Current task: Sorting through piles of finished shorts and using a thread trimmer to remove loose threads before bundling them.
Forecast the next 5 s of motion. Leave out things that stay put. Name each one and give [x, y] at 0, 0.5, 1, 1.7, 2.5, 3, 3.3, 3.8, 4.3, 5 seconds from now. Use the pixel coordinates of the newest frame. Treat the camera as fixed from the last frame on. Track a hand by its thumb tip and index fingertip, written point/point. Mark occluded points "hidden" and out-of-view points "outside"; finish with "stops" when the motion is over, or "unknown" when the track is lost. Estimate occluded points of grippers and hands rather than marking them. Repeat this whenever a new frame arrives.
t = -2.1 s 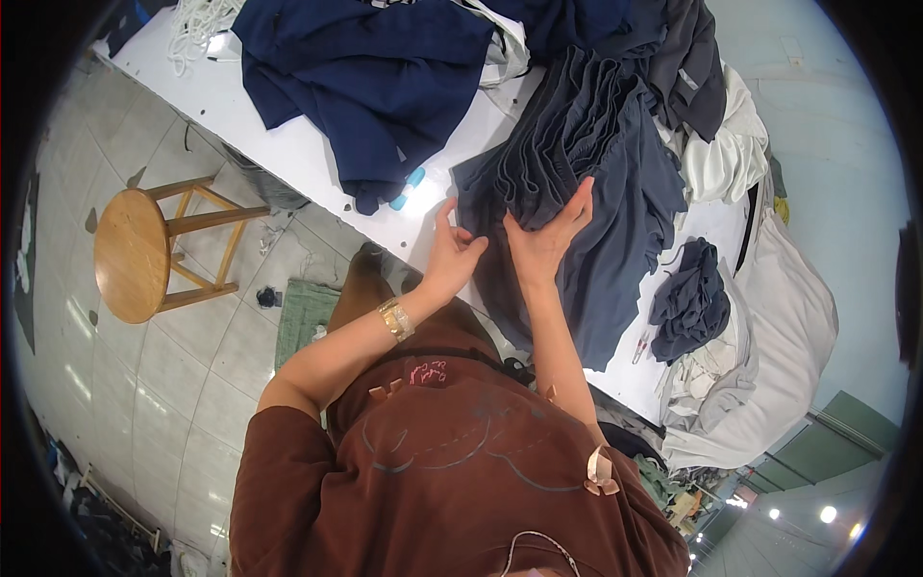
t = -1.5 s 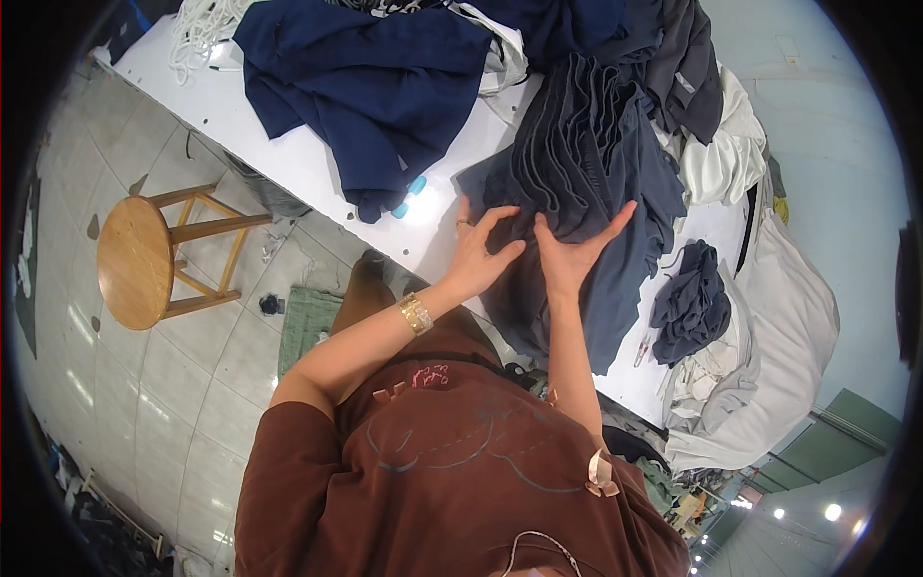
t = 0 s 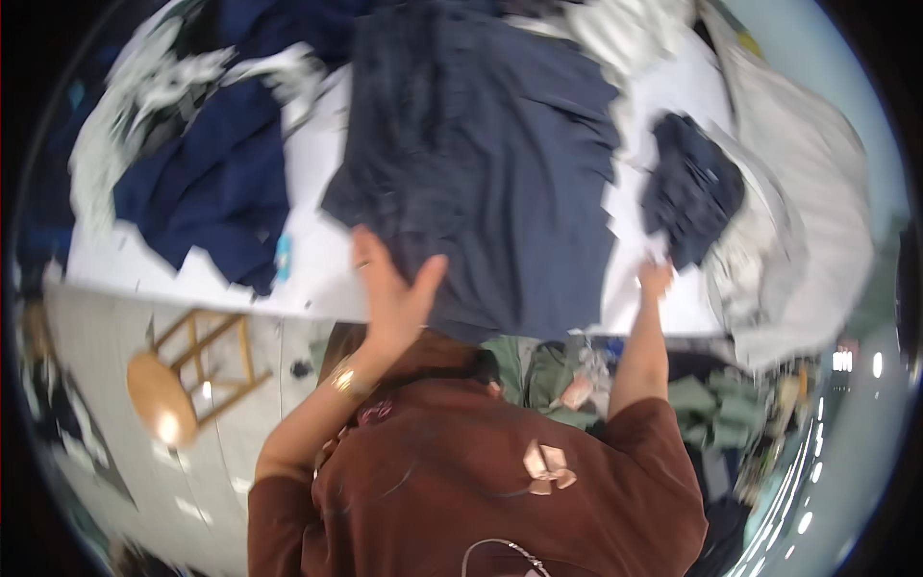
stack of dark gray shorts: [476, 173] [457, 167] [444, 180] [463, 169] [481, 155] [477, 166] stops
red-handled thread trimmer: [652, 263] [564, 122] [300, 164] [335, 212] [341, 220] [342, 102] [619, 206] [652, 272] [658, 284] [658, 284]
left hand: [437, 267]/[363, 231] [483, 248]/[393, 211] [347, 218]/[324, 222] [361, 209]/[368, 209] [366, 214]/[369, 213] [341, 216]/[341, 216] [400, 233]/[359, 207] [404, 208]/[385, 177] [475, 214]/[453, 174] [359, 192]/[340, 188]
right hand: [647, 259]/[663, 260] [567, 136]/[554, 128] [318, 162]/[331, 160] [364, 205]/[380, 180] [370, 212]/[379, 191] [397, 94]/[370, 119] [633, 195]/[608, 185] [644, 268]/[650, 277] [628, 232]/[655, 225] [475, 307]/[464, 263]

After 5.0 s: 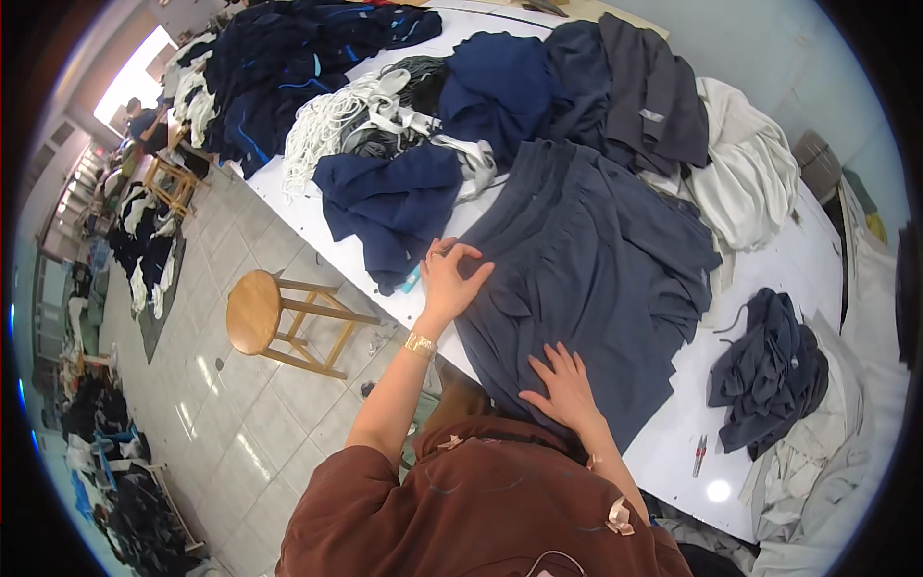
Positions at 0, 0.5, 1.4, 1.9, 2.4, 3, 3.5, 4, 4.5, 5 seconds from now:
navy blue shorts: [389, 202] [403, 212] [350, 63] [518, 53] [675, 239] [628, 288] [596, 288] stops
left hand: [482, 266]/[470, 256] [359, 201]/[356, 181] outside outside outside/[632, 9] [535, 301]/[530, 295] [441, 241]/[440, 256] [473, 208]/[462, 223] [432, 175]/[442, 171] [422, 175]/[427, 165]
right hand: [523, 394]/[533, 358] [491, 303]/[496, 287] [454, 54]/[470, 52] unknown

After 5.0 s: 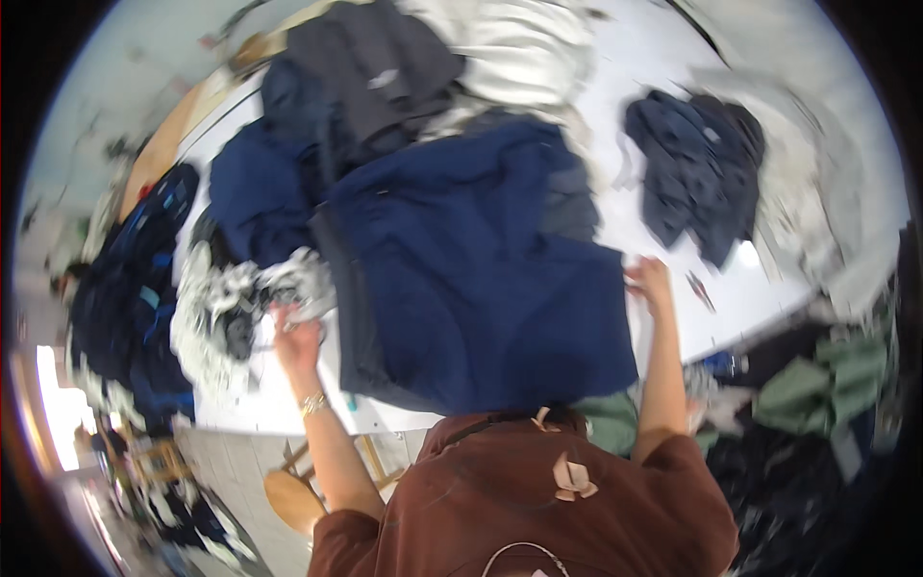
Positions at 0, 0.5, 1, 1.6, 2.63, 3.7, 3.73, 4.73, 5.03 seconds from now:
long white fabric strip: [306, 310] [309, 304] [309, 304] [293, 307] [288, 210] [314, 233] [318, 238] [317, 247] [383, 242]
left hand: [280, 312]/[276, 299] [276, 288]/[284, 274] [262, 301]/[268, 285] [251, 303]/[254, 292] [281, 216]/[290, 204] [347, 251]/[364, 249] [349, 244]/[367, 242] [366, 220]/[391, 243] [363, 225]/[380, 257]
right hand: [639, 257]/[638, 261] [639, 119]/[637, 132] [678, 169]/[677, 181] [616, 154]/[600, 135] [436, 211]/[441, 219] [354, 224]/[338, 223] [345, 229]/[323, 233] [318, 233]/[340, 236] [375, 234]/[414, 224]

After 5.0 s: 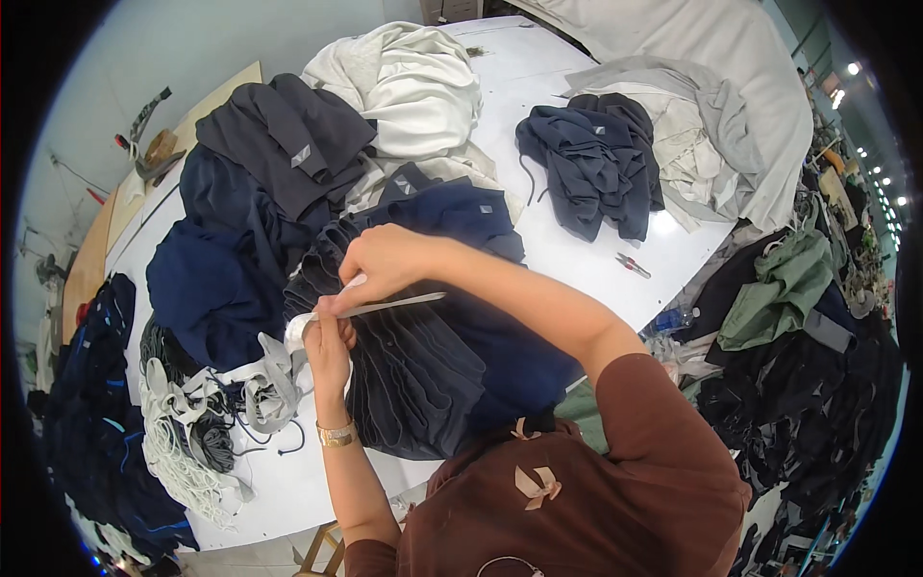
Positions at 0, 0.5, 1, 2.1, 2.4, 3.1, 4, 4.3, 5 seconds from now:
stack of dark gray shorts: [401, 353] [401, 353] [401, 353] [401, 353] [401, 353] [401, 353] [401, 353] [405, 348] [432, 319]
navy blue shorts: [490, 310] [490, 310] [490, 310] [490, 310] [490, 310] [490, 310] [490, 310] [493, 290] [518, 266]
long white fabric strip: [339, 310] [323, 307] [323, 310] [370, 306] [356, 309] [405, 290] [411, 291] [413, 298] [428, 275]
left hand: [316, 299]/[339, 326] [326, 295]/[365, 294] [329, 290]/[365, 304] [381, 323]/[357, 314] [353, 316]/[340, 292] [286, 358]/[303, 372] [359, 347]/[370, 358] [363, 342]/[374, 352] [423, 318]/[436, 323]
right hand: [332, 303]/[362, 286] [342, 243]/[282, 229] [355, 315]/[345, 294] [358, 298]/[372, 311] [353, 303]/[367, 311] [491, 164]/[491, 183] [442, 200]/[434, 187] [412, 285]/[447, 281] [486, 196]/[482, 217]

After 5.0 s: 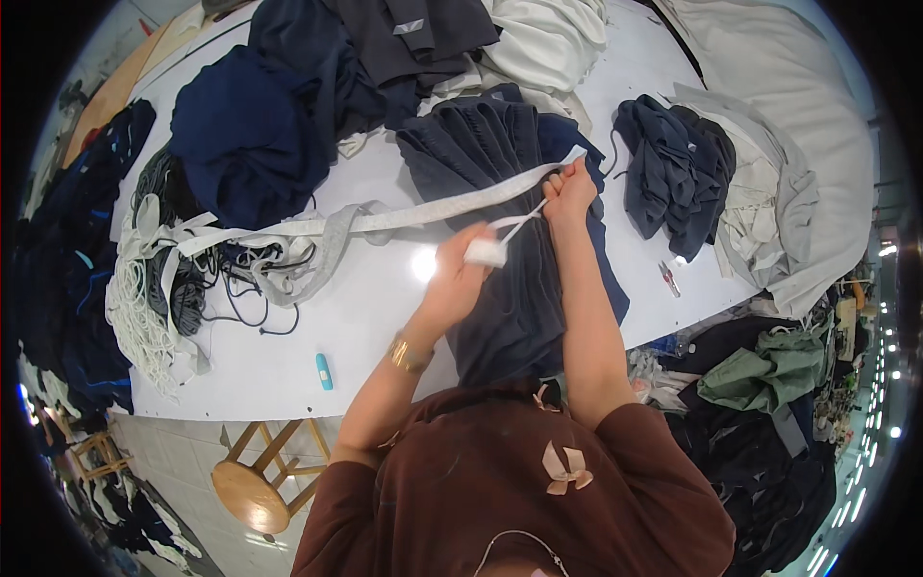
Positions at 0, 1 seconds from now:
left hand: [485, 240]/[495, 250] [506, 226]/[467, 259]
right hand: [578, 152]/[568, 169] [542, 169]/[533, 182]

